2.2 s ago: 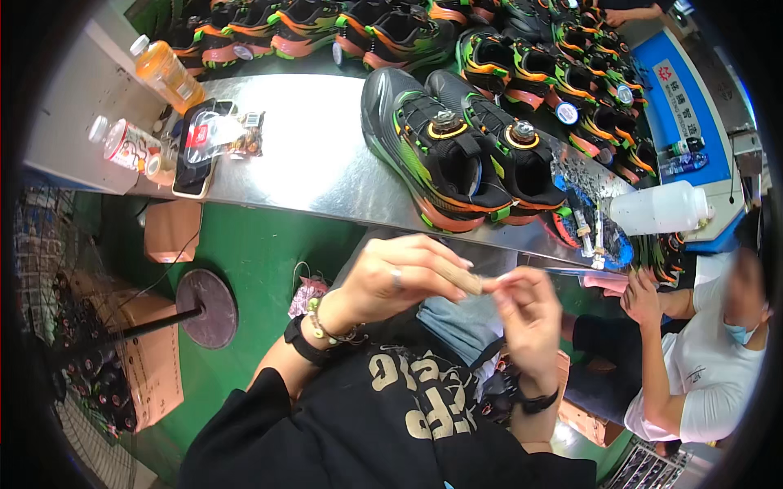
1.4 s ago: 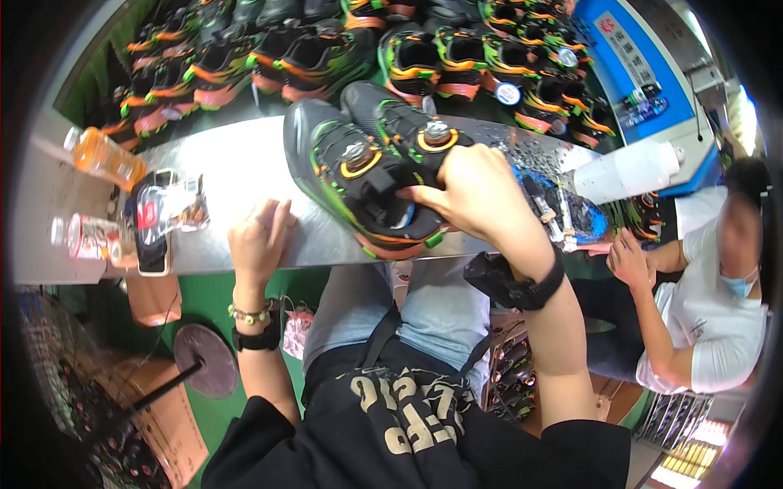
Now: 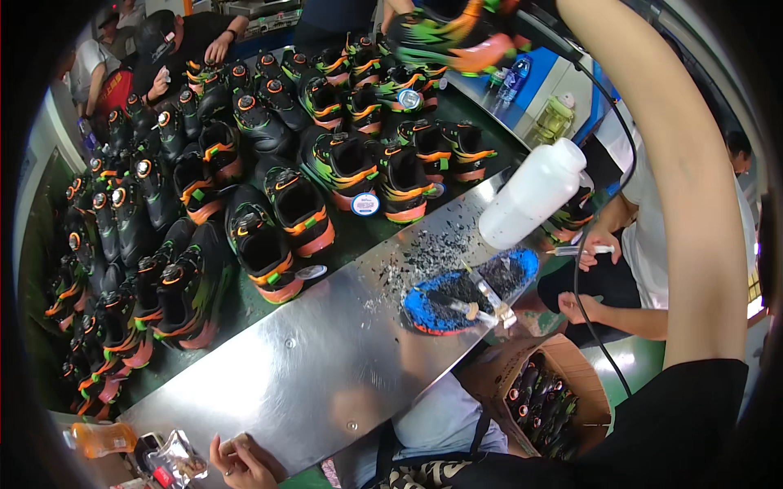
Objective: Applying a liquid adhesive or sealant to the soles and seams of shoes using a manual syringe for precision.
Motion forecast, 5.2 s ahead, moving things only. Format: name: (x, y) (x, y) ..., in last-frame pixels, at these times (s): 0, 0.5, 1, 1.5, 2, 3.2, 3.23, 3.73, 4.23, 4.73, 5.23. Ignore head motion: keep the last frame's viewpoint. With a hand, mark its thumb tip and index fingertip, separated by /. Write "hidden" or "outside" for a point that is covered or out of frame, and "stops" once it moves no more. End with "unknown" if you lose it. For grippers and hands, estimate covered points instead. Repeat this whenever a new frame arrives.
pair of black, green and orange sneakers: (455, 34) (488, 88) (487, 142) stops
left hand: (237, 445)/(219, 435) (235, 447)/(218, 439) (235, 440)/(217, 428) (223, 438)/(207, 420) (228, 440)/(218, 420) (226, 435)/(220, 417) (226, 434)/(220, 417) (226, 435)/(221, 417) (229, 436)/(219, 421) stops
right hand: outside (512, 53)/(517, 46) (472, 15)/(476, 8) (125, 252)/(118, 235) outside (350, 438)/(345, 431) (350, 437)/(344, 431) (350, 433)/(346, 430) (426, 374)/(397, 379) (420, 387)/(371, 396) (356, 432)/(352, 430)

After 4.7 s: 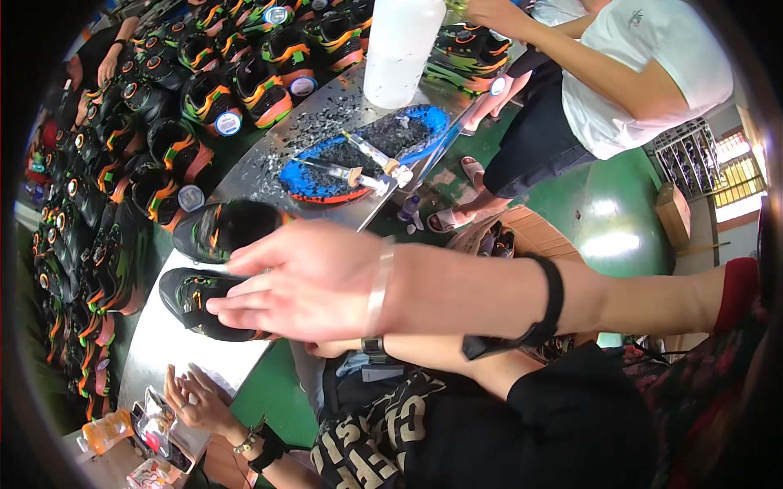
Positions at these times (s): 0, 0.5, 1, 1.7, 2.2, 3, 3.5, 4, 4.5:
left hand: (179, 381)/(169, 369) (183, 380)/(171, 366) (184, 380)/(171, 366) (195, 369)/(159, 363) (272, 312)/(264, 301) (276, 313)/(260, 297) (265, 285)/(262, 269) (255, 293)/(254, 268) (235, 306)/(242, 287)
right hand: (238, 259)/(218, 284) (314, 350)/(312, 349) (312, 352)/(310, 352) (313, 351)/(314, 350) (315, 347)/(314, 346) (315, 350)/(314, 349) (312, 345)/(315, 345) (314, 344)/(315, 345) (314, 354)/(314, 350)

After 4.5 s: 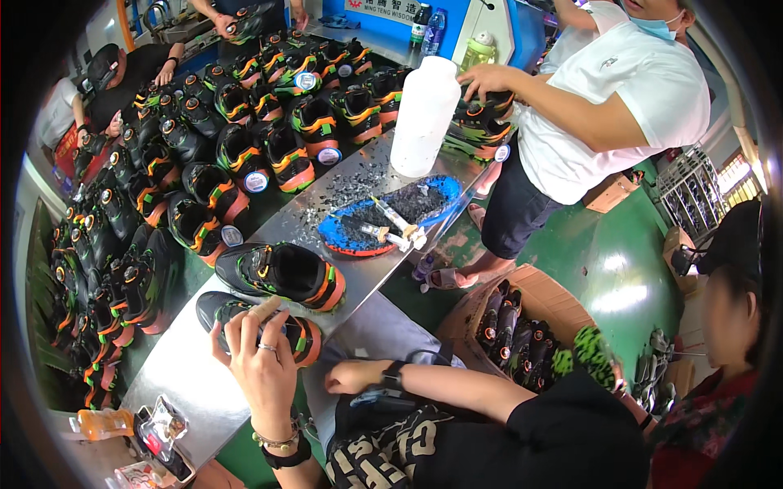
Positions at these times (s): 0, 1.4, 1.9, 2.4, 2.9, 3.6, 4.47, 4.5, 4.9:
clear syringe with yellow needle: (396, 219) (475, 134) (464, 149) (438, 189) (421, 206) (419, 212) (420, 213) (420, 214) (423, 229)
right hand: (328, 391)/(328, 389) (424, 164)/(441, 163) (421, 173)/(431, 176) (420, 210)/(417, 203) (412, 233)/(403, 221) (409, 230)/(397, 221) (413, 227)/(389, 225) (413, 227)/(389, 226) (408, 229)/(392, 232)

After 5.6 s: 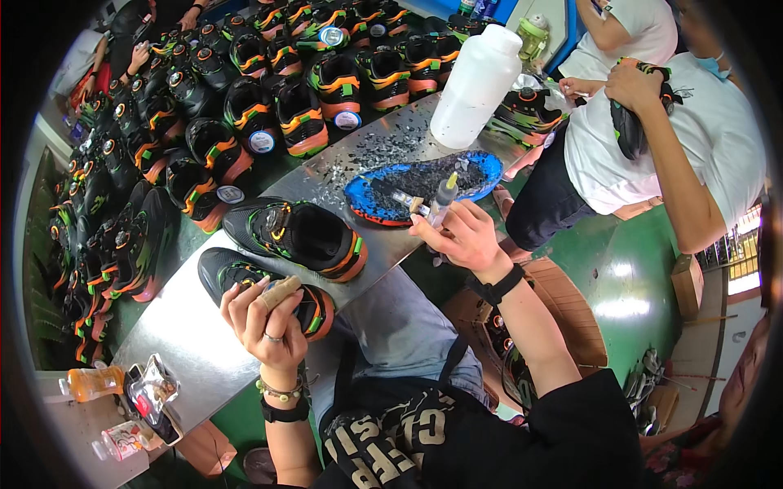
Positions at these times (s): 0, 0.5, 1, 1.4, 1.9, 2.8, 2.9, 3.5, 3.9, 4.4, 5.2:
black, green and orange sneaker with round tag: (266, 291) (266, 291) (266, 291) (266, 291) (270, 288) (287, 328) (285, 329) (297, 334) (307, 344) (312, 345) (306, 339)
clear syringe with yellow needle: (442, 200) (438, 199) (471, 191) (491, 188) (505, 187) (477, 214) (475, 215) (490, 230) (420, 299) (408, 297) (416, 297)
left hand: (288, 312)/(293, 295) (289, 308)/(299, 293) (291, 307)/(299, 291) (291, 306)/(299, 290) (293, 306)/(300, 280) (337, 332)/(328, 306) (336, 334)/(331, 310) (332, 339)/(354, 312) (347, 343)/(363, 325) (355, 343)/(370, 327) (344, 336)/(364, 319)
right hand: (420, 230)/(411, 223) (417, 236)/(411, 223) (484, 209)/(472, 192) (533, 189)/(505, 186) (538, 189)/(513, 183) (513, 229)/(479, 216) (511, 226)/(477, 216) (547, 232)/(499, 242) (556, 269)/(454, 317) (537, 257)/(440, 312) (538, 254)/(451, 313)

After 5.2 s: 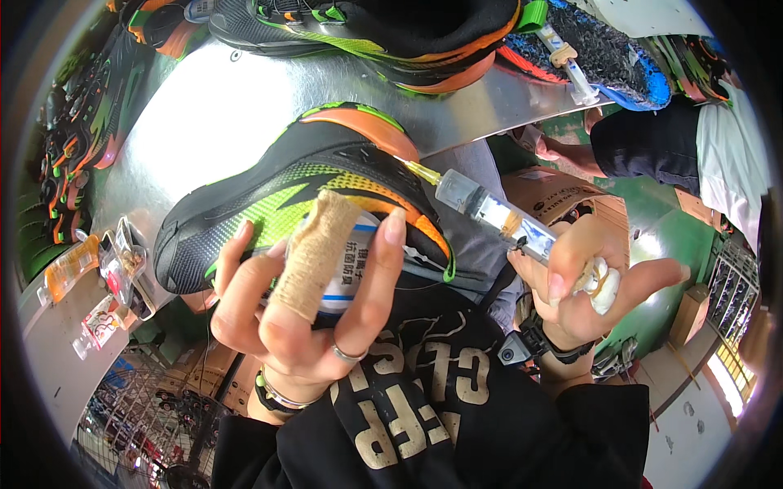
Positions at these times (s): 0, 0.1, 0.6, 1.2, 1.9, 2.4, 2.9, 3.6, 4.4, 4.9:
black, green and orange sneaker with round tag: (306, 205) (303, 202) (288, 154) (279, 186) (279, 183) (286, 184) (286, 185) (308, 194) (314, 200) (292, 173)
clear syringe with yellow needle: (502, 218) (506, 217) (460, 173) (355, 157) (345, 169) (369, 85) (320, 155) (345, 269) (410, 349) (660, 195)
left hand: (357, 241)/(400, 235) (353, 245)/(395, 226) (307, 177)/(272, 89) (229, 107)/(204, 101) (197, 122)/(199, 106) (191, 126)/(188, 102) (195, 126)/(193, 100) (225, 121)/(221, 117) (225, 147)/(193, 118) (198, 131)/(196, 126)
right hand: (691, 280)/(549, 285) (690, 267)/(554, 276) (614, 189)/(478, 222) (508, 189)/(386, 222) (585, 207)/(389, 237) outside/(458, 79) (505, 152)/(394, 217) (365, 343)/(371, 322) (480, 413)/(441, 385) (719, 294)/(664, 240)

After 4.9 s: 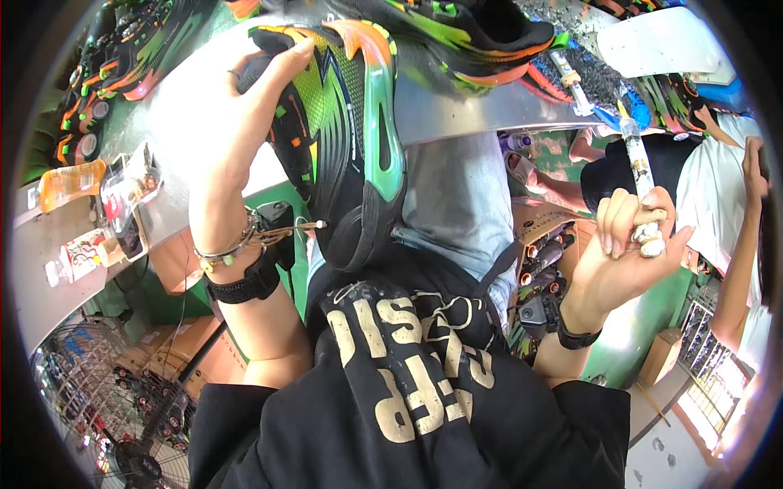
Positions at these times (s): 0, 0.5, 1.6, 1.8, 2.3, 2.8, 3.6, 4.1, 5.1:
black, green and orange sneaker with round tag: (336, 134) (215, 74) (207, 93) stops
black, green and orange sneaker: (459, 39) (459, 39) (411, 110) (390, 142) (390, 141) (388, 140) (383, 137) (389, 143) (396, 205)
clear syringe with yellow needle: (637, 165) (629, 146) (628, 120) (617, 134) (586, 158) (499, 138) (508, 179) (523, 218) (501, 241)
left hand: (298, 54)/(283, 57) (176, 132)/outside (417, 188)/(479, 157) (416, 236)/(464, 214) (416, 246)/(464, 226) (422, 243)/(467, 226) (416, 245)/(460, 229) (407, 238)/(453, 231) (420, 270)/(448, 255)
right hand: (693, 237)/(644, 194) (662, 192)/(625, 163) (670, 161)/(630, 138) (667, 160)/(620, 143) (684, 230)/(598, 209) (618, 168)/(528, 203) (632, 213)/(524, 244) (623, 244)/(537, 279) (571, 243)/(520, 271)

